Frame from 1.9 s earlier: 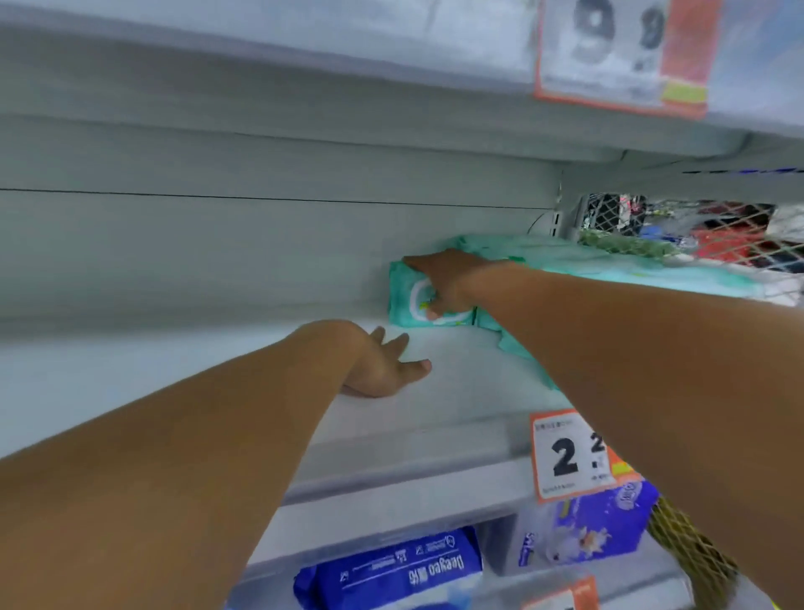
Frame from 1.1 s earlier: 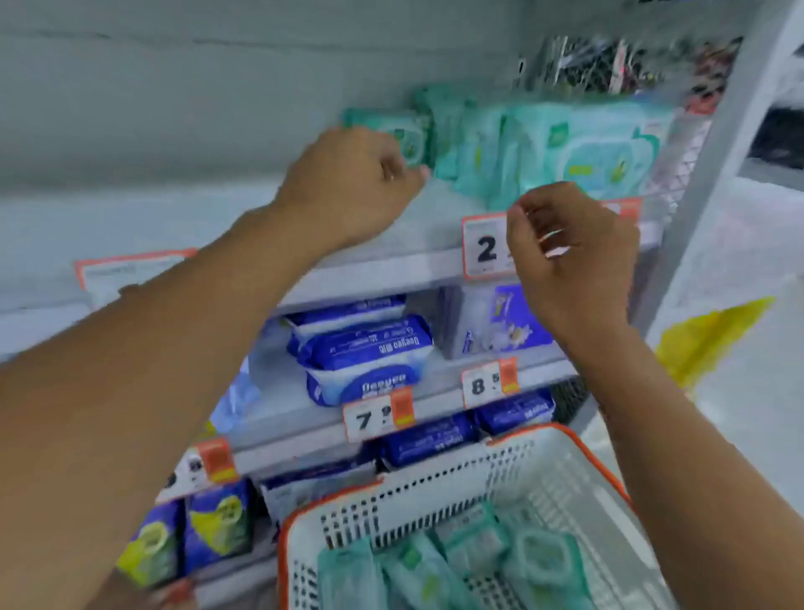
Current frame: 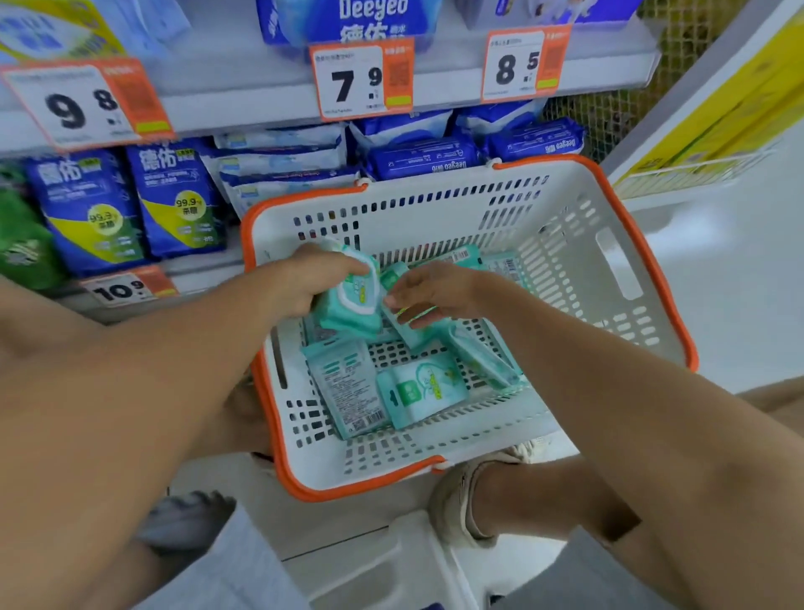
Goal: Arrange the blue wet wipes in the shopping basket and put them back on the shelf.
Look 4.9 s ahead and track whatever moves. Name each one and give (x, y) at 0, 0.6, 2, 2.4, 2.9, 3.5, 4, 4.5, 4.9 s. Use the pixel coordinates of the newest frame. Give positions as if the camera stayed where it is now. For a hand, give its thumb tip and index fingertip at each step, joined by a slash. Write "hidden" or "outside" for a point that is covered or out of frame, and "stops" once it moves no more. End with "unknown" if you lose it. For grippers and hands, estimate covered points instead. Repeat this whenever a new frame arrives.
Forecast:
small teal lidded wipes pack: (350, 297) (367, 309) (334, 161) hidden hidden hidden hidden outside hidden
small teal lidded wipes pack: (452, 262) (452, 262) (491, 91) hidden outside hidden outside outside hidden
flat teal wipes packet: (480, 356) (461, 318) (481, 352) stops
left hand: (371, 274)/(354, 269) (387, 305)/(370, 302) (353, 147)/(349, 149) unknown
right hand: (387, 309)/(392, 311) (451, 318)/(456, 315) (505, 121)/(493, 51) unknown

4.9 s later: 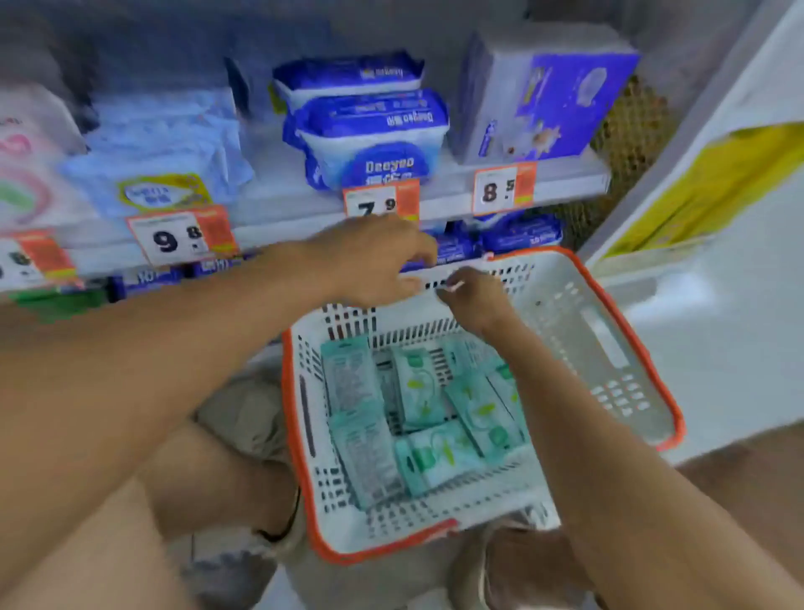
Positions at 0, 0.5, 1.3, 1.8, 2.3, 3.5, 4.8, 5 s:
flat teal wipes packet: (440, 455) (434, 476) (335, 341) (378, 325) (387, 319) outside outside outside
flat teal wipes packet: (367, 455) (367, 455) (396, 440) (407, 307) (417, 340) (431, 7) outside outside
flat teal wipes packet: (484, 413) (484, 413) (484, 413) (484, 413) (488, 421) outside hidden hidden
left hand: (424, 269)/(430, 249) (382, 416)/(387, 379) (349, 339)/(355, 325) (448, 312)/(429, 294) (403, 361)/(410, 332) (393, 132)/(422, 82) outside outside
right hand: (436, 276)/(451, 287) (446, 483)/(430, 429) (384, 437)/(402, 421) (426, 260)/(406, 280) (461, 422)/(493, 395) outside outside outside

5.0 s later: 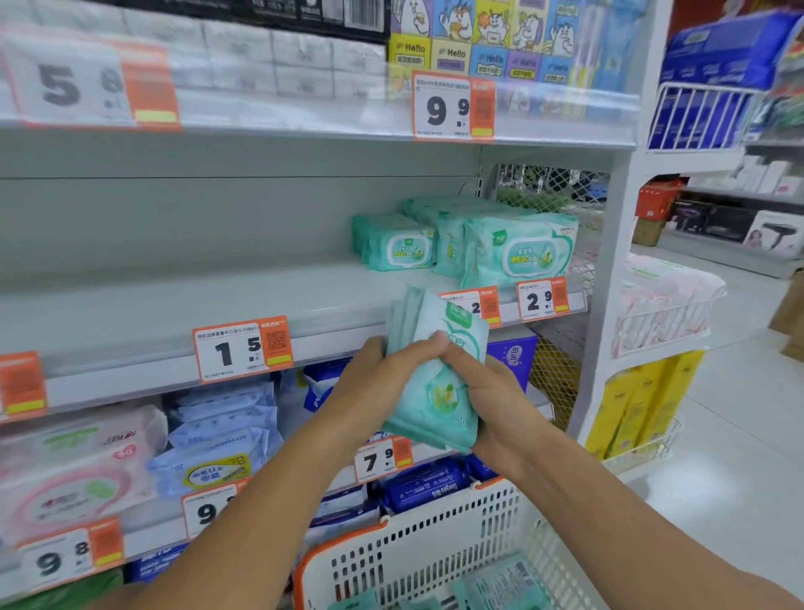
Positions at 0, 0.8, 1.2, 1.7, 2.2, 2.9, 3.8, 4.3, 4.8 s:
flat teal wipes packet: (400, 352) (326, 212) (322, 220) stops
flat teal wipes packet: (413, 358) (332, 213) (329, 221) stops
flat teal wipes packet: (440, 371) (332, 213) (336, 221) (334, 220) (333, 221) hidden hidden hidden hidden
flat teal wipes packet: outside outside outside outside outside outside (412, 606) outside outside
left hand: (449, 336)/(420, 344) (333, 309)/(311, 303) (333, 309)/(317, 291) (336, 309)/(318, 293) (336, 309)/(317, 294) (386, 554)/(379, 536) (408, 570)/(407, 600) (351, 590)/(342, 564) (389, 550)/(380, 584)
right hand: (431, 340)/(411, 341) (333, 229)/(335, 209) (341, 242)/(354, 220) (337, 236)/(363, 224) (344, 223)/(369, 222) (419, 533)/(429, 524) outside outside outside/(390, 588)

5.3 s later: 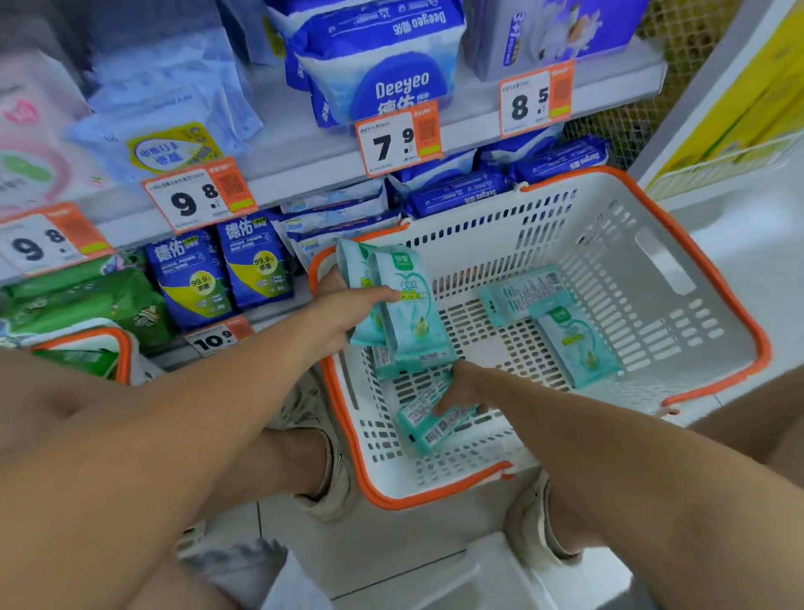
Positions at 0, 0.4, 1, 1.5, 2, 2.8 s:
flat teal wipes packet: (361, 289) (351, 269) (317, 282) (403, 260) (381, 237) outside
flat teal wipes packet: (412, 306) (401, 284) (373, 320) (455, 273) (433, 245) hidden
flat teal wipes packet: (575, 337) (575, 337) (575, 337) (572, 338) (533, 270) outside
small teal lidded wipes pack: (435, 414) (479, 314) (463, 393) (463, 393) (463, 393) hidden
left hand: (402, 296)/(390, 274) (397, 274)/(378, 259) (386, 282)/(361, 253) (444, 277)/(429, 249) (428, 260)/(409, 229) (499, 20)/outside
right hand: (433, 419)/(450, 382) (502, 320)/(484, 286) (496, 401)/(490, 374) (548, 365)/(578, 354) (523, 298)/(523, 298) (447, 11)/(390, 4)

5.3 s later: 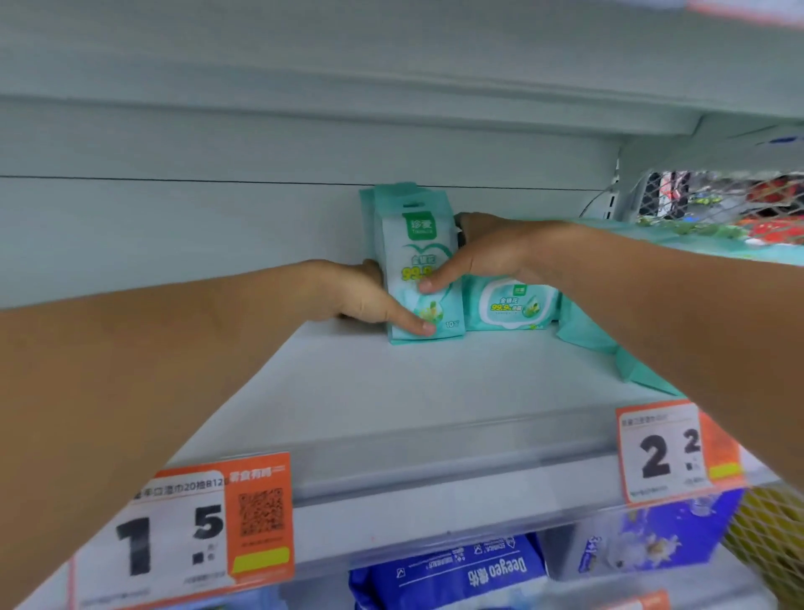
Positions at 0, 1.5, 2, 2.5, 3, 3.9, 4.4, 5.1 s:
small teal lidded wipes pack: hidden outside outside outside outside hidden hidden (563, 319)
small teal lidded wipes pack: outside outside outside outside hidden hidden hidden (587, 340)
left hand: (439, 355)/(431, 295) outside outside outside outside outside unknown
right hand: (411, 300)/(423, 263) outside outside outside outside unknown

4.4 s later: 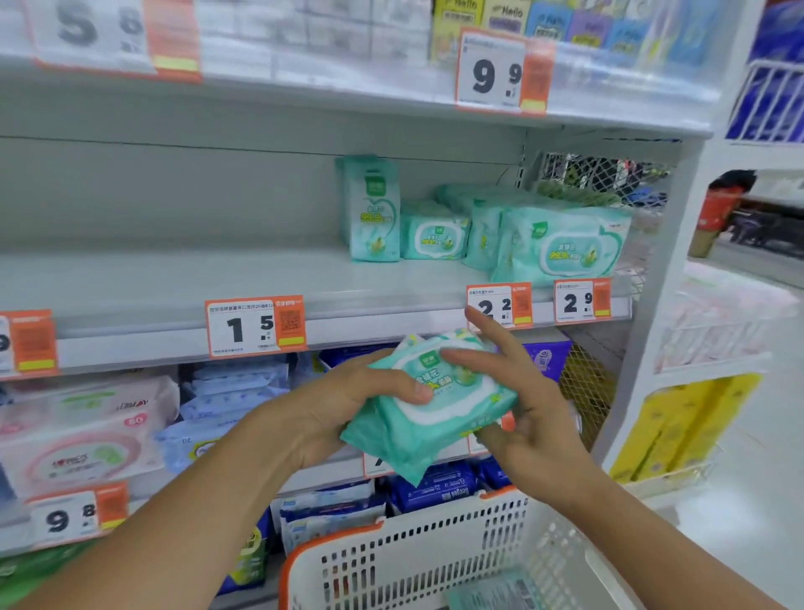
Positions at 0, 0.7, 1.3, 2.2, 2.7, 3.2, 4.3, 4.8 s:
small teal lidded wipes pack: (383, 428) (439, 239) (427, 240) (427, 240) (427, 240) (427, 240) (427, 240) hidden
small teal lidded wipes pack: (440, 392) (456, 257) (447, 252) stops
flat teal wipes packet: outside outside outside outside outside (346, 460) (374, 356) (377, 215)
flat teal wipes packet: (494, 594) (494, 594) (494, 594) outside (464, 569) (444, 508) (413, 361) (394, 218)
left hand: (432, 408)/(447, 377) (451, 285)/(434, 230) (425, 239)/(421, 229) outside unknown
right hand: (473, 418)/(447, 350) (448, 283)/(446, 233) (460, 239)/(463, 196) outside/(474, 608) (477, 506)/(437, 523) (420, 478)/(398, 468) (413, 367)/(403, 332) (403, 223)/(399, 210)

